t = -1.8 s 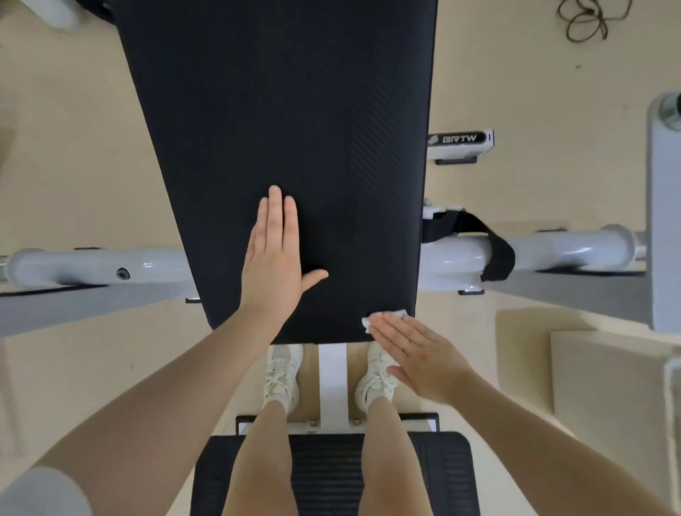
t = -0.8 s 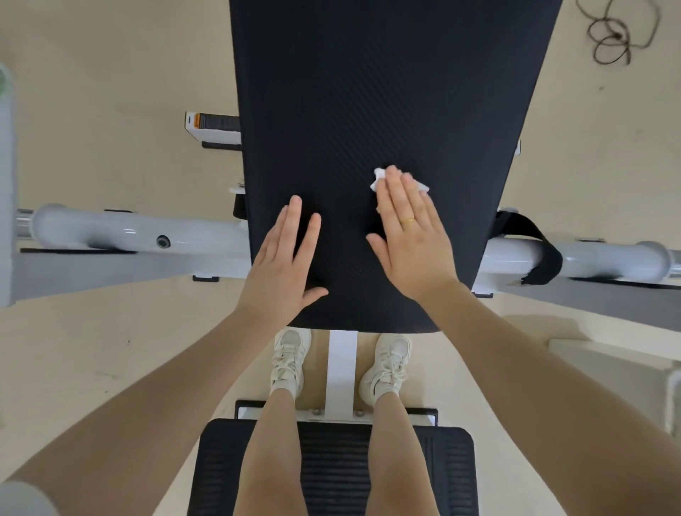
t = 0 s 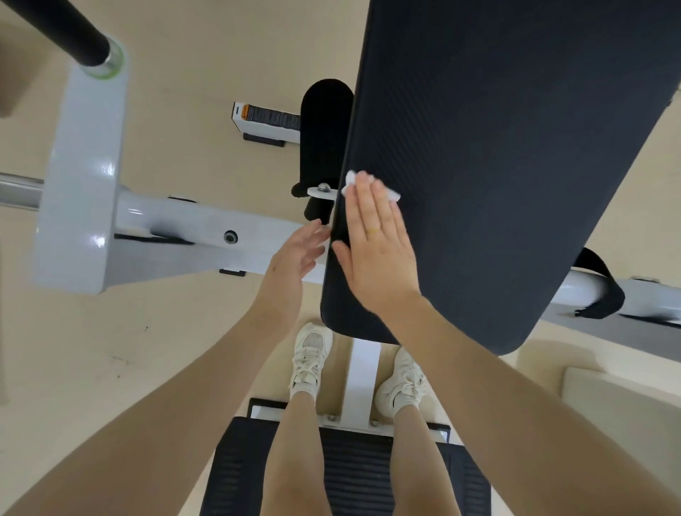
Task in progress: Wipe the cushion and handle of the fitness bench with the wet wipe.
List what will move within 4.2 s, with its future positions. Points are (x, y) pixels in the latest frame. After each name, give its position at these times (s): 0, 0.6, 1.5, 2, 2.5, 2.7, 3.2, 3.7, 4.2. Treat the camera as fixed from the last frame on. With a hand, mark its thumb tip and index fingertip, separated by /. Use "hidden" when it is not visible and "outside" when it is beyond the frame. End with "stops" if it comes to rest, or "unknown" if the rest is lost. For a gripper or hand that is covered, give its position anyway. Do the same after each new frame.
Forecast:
white wet wipe: (367, 187) (470, 282) (538, 260) (577, 247) (628, 164) (662, 129) outside outside outside
left hand: (313, 238)/(330, 218) (338, 275)/(352, 226) (388, 297)/(324, 235) (504, 277)/(435, 218) (500, 262)/(453, 192) (557, 200)/(548, 102) outside outside outside
right hand: (339, 235)/(357, 185) (429, 300)/(471, 277) (511, 333)/(535, 320) (577, 255)/(581, 227) (635, 173)/(615, 144) (679, 127)/(659, 107) outside outside outside

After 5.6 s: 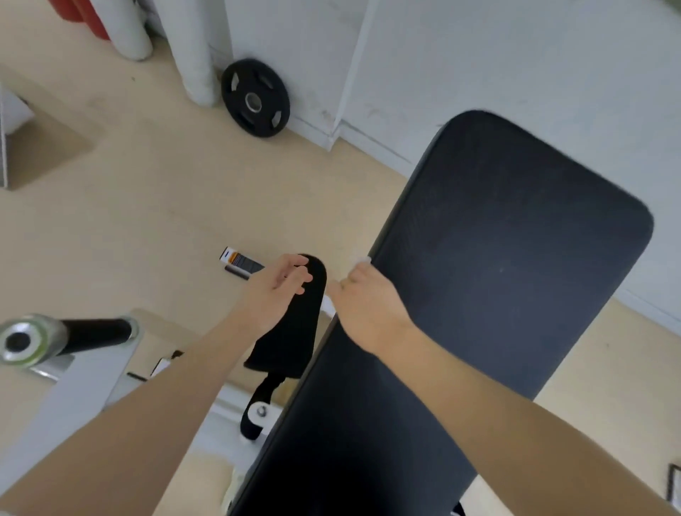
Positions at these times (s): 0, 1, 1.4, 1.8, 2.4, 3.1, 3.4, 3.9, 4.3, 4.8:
white wet wipe: (365, 262) hidden hidden outside (142, 370) (96, 292) (93, 323) (67, 356) (82, 499) outside
left hand: (303, 268)/(310, 261) (215, 471)/(235, 458) outside outside outside/(20, 332) (17, 297)/(40, 332) (1, 294)/(34, 319) outside/(24, 312) (57, 416)/(113, 437) outside
right hand: (345, 296)/(342, 294) (246, 485)/(262, 456) outside outside (147, 349)/(153, 342) (80, 281)/(67, 287) (76, 299)/(39, 309) (101, 351)/(94, 350) (129, 456)/(109, 437) outside

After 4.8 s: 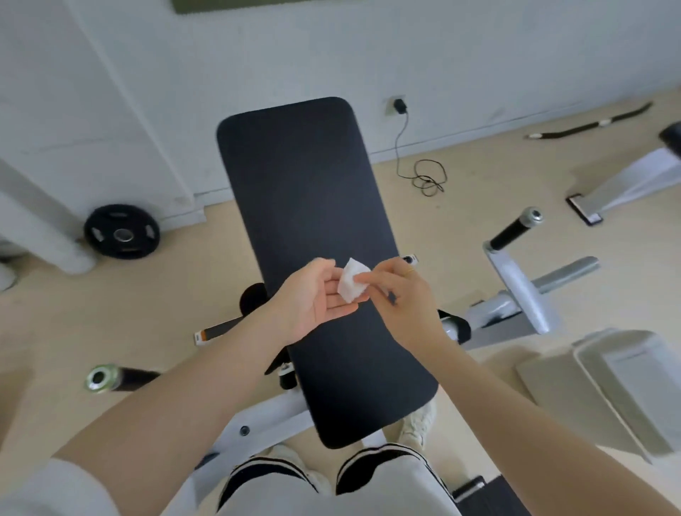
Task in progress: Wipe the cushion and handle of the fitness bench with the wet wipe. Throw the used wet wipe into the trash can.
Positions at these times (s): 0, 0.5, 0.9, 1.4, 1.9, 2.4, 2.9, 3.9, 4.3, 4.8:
white wet wipe: (352, 281) (516, 244) (533, 244) (516, 242) (498, 217) (511, 254) (518, 236) (661, 346) outside outside
left hand: (340, 263)/(361, 275) (506, 236)/(509, 236) (522, 236)/(522, 235) (530, 212)/(529, 214) (520, 216)/(514, 222) (527, 212)/(523, 215) (481, 227)/(489, 234) (650, 333)/(652, 337) outside (674, 363)/(659, 370)
right hand: (369, 286)/(354, 280) (517, 237)/(512, 235) (532, 244)/(525, 241) (514, 234)/(511, 234) (502, 218)/(500, 220) (514, 259)/(515, 257) (521, 237)/(524, 230) (680, 348)/(669, 342) outside outside

